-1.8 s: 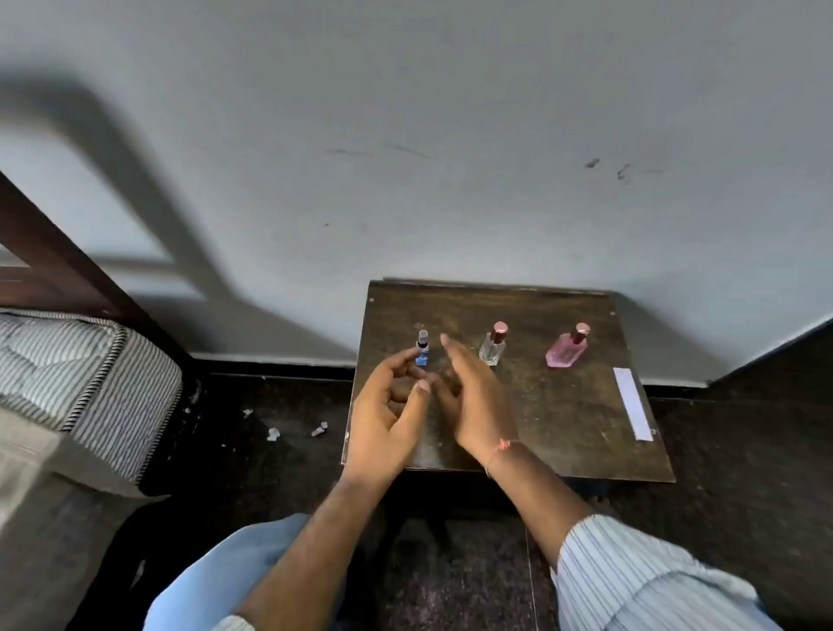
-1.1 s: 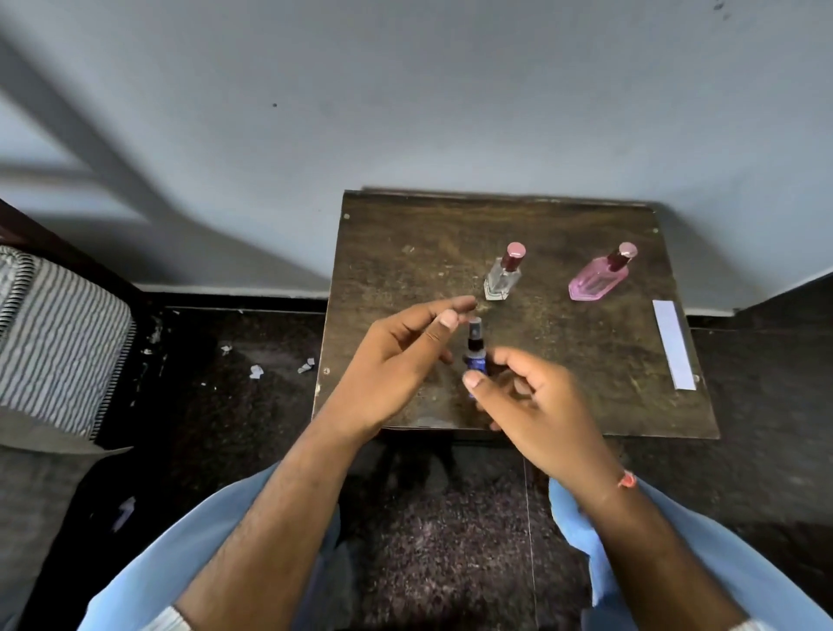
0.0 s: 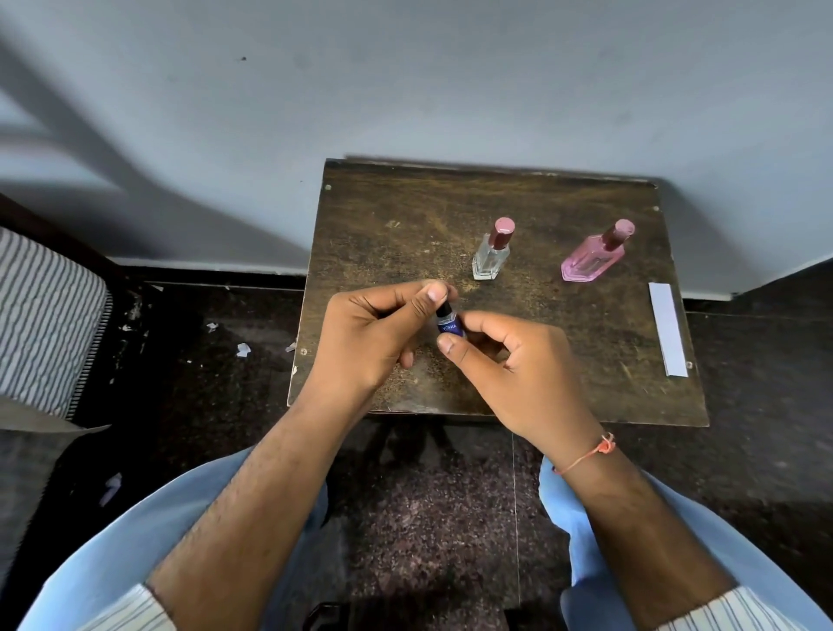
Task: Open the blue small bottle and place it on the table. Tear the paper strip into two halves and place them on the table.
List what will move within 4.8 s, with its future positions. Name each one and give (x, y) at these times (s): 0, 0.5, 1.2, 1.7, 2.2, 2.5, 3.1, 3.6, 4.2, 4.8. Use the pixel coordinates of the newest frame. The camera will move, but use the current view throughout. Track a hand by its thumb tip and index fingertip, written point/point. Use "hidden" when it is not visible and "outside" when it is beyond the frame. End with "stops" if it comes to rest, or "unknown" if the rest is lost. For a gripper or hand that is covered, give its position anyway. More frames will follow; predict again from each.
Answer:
small blue spray bottle: (449, 325) (457, 330) (472, 340) stops
small clear plastic cap: (439, 293) (395, 255) (405, 323) stops
stack of white paper strips: (668, 328) (668, 328) (668, 328) (668, 328) (668, 328) (668, 328) (719, 257) (549, 272) (507, 286) (508, 306)
left hand: (428, 293)/(442, 293) (390, 261)/(395, 256) (408, 324)/(412, 307) (414, 335)/(412, 306) (432, 304)/(435, 279) (432, 289)/(442, 270) (422, 285)/(431, 264) (462, 284)/(468, 266) (482, 307)/(486, 299) (476, 283)/(473, 273)
right hand: (448, 339)/(449, 321) (454, 342)/(458, 333) (473, 353)/(472, 330) (470, 361)/(469, 315) (568, 329)/(577, 300) (660, 335)/(695, 318) (701, 285)/(735, 269) (549, 308)/(573, 295) (510, 311)/(534, 304) (504, 309)/(506, 317)

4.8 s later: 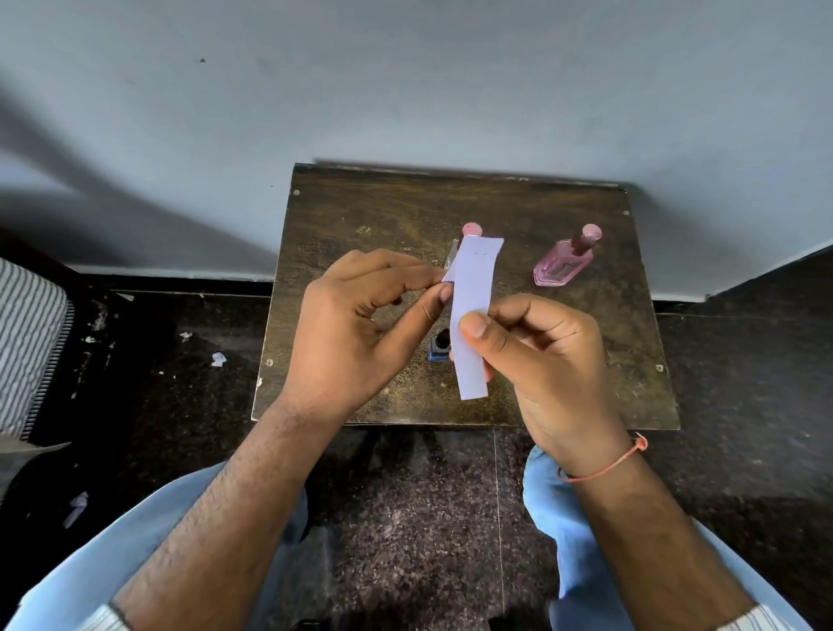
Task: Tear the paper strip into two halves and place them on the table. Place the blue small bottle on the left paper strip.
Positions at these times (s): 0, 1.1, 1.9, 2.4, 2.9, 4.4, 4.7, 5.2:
stack of white paper strips: (470, 314) (479, 359) (485, 370) (520, 351) (494, 317) (636, 340) (631, 340) (629, 340)
white paper strip: hidden hidden (379, 258) (434, 320) (422, 295) (420, 311) (407, 319) (402, 315)
left hand: (440, 290)/(438, 280) (442, 296)/(456, 269) (381, 246)/(406, 248) (437, 278)/(488, 293) (420, 259)/(471, 263) (410, 306)/(414, 278) (403, 313)/(406, 268) (401, 331)/(409, 262)
right hand: (466, 317)/(468, 325) (464, 310)/(442, 321) (466, 320)/(437, 326) (490, 294)/(486, 324) (475, 306)/(489, 270) (636, 339)/(640, 357) (637, 323)/(652, 339) (440, 370)/(442, 327)

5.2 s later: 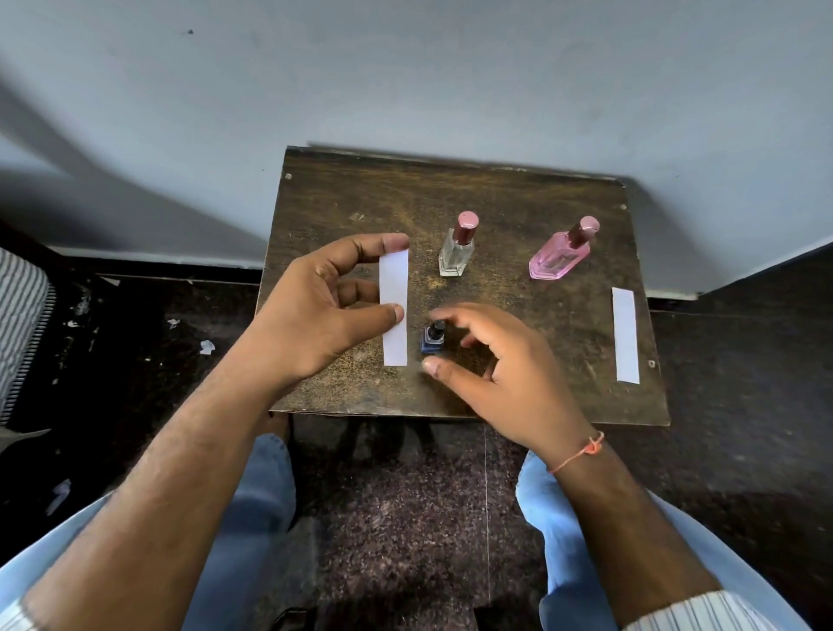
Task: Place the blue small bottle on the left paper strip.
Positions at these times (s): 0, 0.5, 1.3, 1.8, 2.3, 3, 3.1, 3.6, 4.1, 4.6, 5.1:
small blue spray bottle: (433, 338) (483, 321) (506, 318) (510, 328) hidden hidden hidden hidden (496, 348) (469, 337) (431, 333)
white paper strip: (394, 304) (391, 305) (431, 326) (439, 337) (452, 349) (451, 351) (451, 349) (449, 349) (415, 308) (391, 308) (367, 314)
left hand: (394, 320)/(402, 250) (397, 320)/(403, 246) (428, 350)/(428, 249) (438, 360)/(431, 244) (454, 369)/(457, 273) (453, 370)/(468, 291) (453, 370)/(468, 291) (451, 369)/(469, 297) (415, 331)/(413, 248) (350, 278)/(318, 217) (346, 331)/(349, 291)
right hand: (432, 361)/(435, 317) (497, 308)/(472, 303) (513, 291)/(487, 309) (528, 268)/(493, 330) (485, 293)/(509, 359) (489, 301)/(504, 364) (491, 300)/(508, 364) (488, 291)/(507, 359) (439, 332)/(447, 364) (420, 333)/(422, 348) (394, 330)/(416, 360)

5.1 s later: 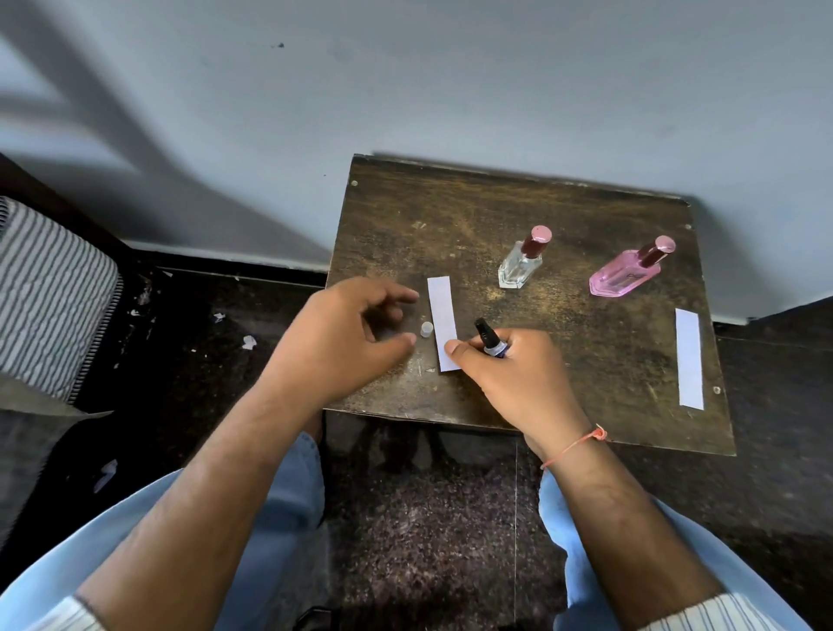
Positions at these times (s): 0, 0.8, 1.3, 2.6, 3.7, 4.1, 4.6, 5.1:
small blue spray bottle: (495, 345) (468, 336) (463, 336) (503, 345) (537, 337) (527, 330) (519, 337) (488, 328)
small clear plastic cap: (426, 329) hidden hidden (444, 321) (494, 304) (497, 306) (497, 311) (469, 303)
left hand: (410, 337)/(416, 298) (404, 326)/(409, 308) (404, 332)/(395, 309) (440, 320)/(435, 266) (484, 302)/(484, 303) (482, 310)/(483, 299) (483, 312)/(495, 302) (455, 300)/(458, 299)
right hand: (455, 339)/(474, 370) (433, 335)/(456, 365) (432, 336)/(451, 366) (447, 348)/(455, 310) (523, 347)/(522, 326) (517, 340)/(513, 319) (514, 343)/(506, 320) (491, 343)/(479, 312)

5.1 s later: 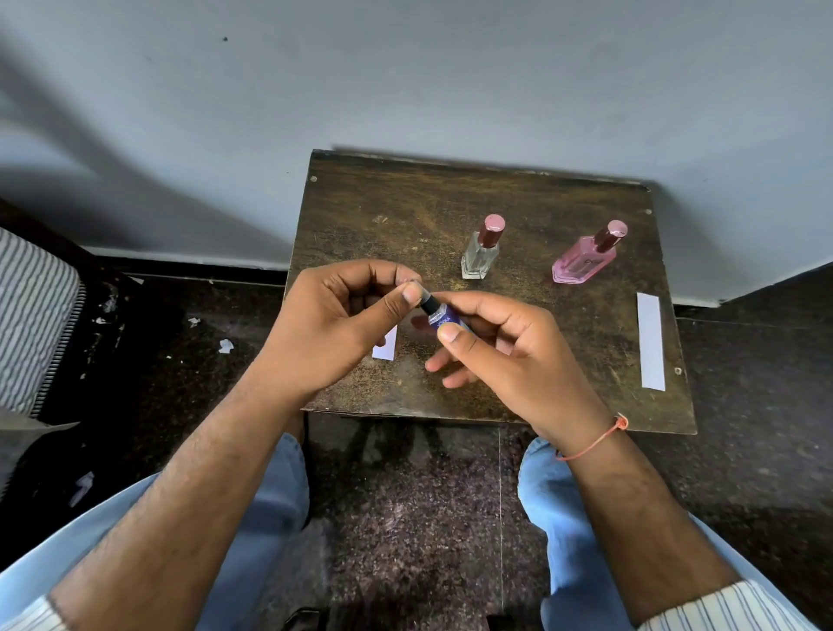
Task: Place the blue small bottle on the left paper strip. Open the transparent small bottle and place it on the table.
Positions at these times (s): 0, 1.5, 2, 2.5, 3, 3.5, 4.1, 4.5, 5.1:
small blue spray bottle: (445, 319) (398, 262) (391, 257) stops
small clear plastic cap: (420, 294) (402, 241) (392, 236) stops
clear glass bottle: (479, 256) (479, 256) (479, 256) (479, 256) (479, 256) (479, 256) (473, 268) (455, 321) (496, 305)
shiny pink bottle cap: (492, 229) (492, 229) (492, 229) (492, 229) (492, 229) (492, 229) (485, 238) (448, 276) (459, 304)
left hand: (408, 292)/(413, 291) (387, 342)/(387, 282) (387, 342)/(387, 282) (387, 344)/(388, 289) (428, 319)/(432, 315) (466, 328)/(471, 324) (442, 314)/(446, 290) (436, 286)/(440, 256) (458, 323)/(456, 307)
right hand: (448, 334)/(436, 304) (403, 266)/(403, 246) (398, 261)/(400, 236) (400, 276)/(411, 241) (466, 294)/(487, 299) (484, 279)/(509, 227) (473, 275)/(478, 255) (457, 326)/(454, 297) (500, 316)/(500, 288)

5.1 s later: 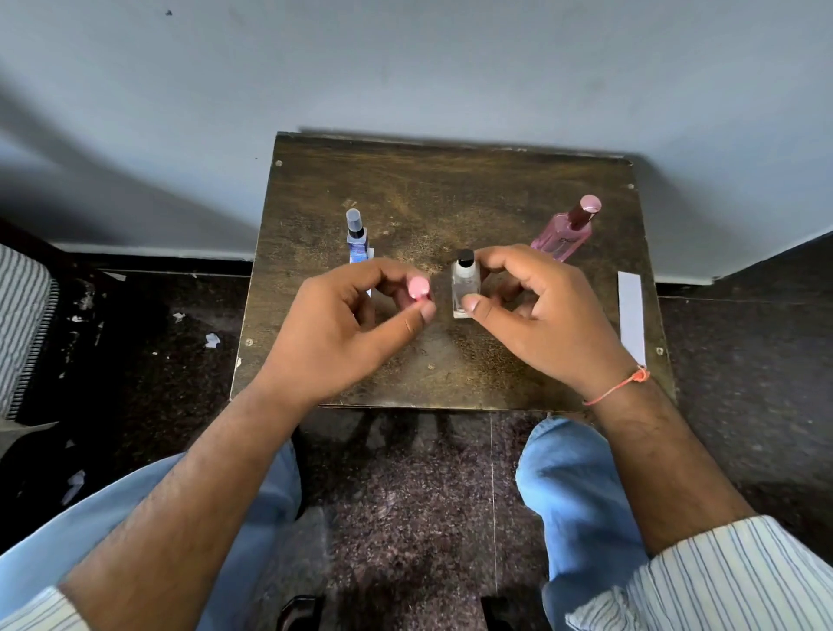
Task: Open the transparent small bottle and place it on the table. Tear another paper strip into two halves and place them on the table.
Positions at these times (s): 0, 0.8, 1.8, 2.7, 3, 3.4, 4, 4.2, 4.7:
stack of white paper strips: (631, 319) (631, 319) (661, 307) (481, 294) (478, 293) (467, 291) (448, 284) stops
shiny pink bottle cap: (419, 289) (417, 344) hidden hidden hidden hidden (416, 343) stops
left hand: (423, 309)/(421, 293) (423, 364)/(420, 335) (458, 320)/(441, 328) (450, 318)/(467, 297) (445, 325)/(452, 287) (441, 321)/(452, 295) (436, 302)/(422, 275) (440, 301)/(427, 278) (426, 285)/(442, 276)
right hand: (471, 301)/(470, 272) (473, 311)/(470, 276) (651, 311)/(665, 314) (501, 315)/(496, 303) (499, 312)/(497, 301) (493, 305)/(482, 292) (470, 304)/(474, 284) (468, 303)/(471, 278) (468, 299)/(469, 265)

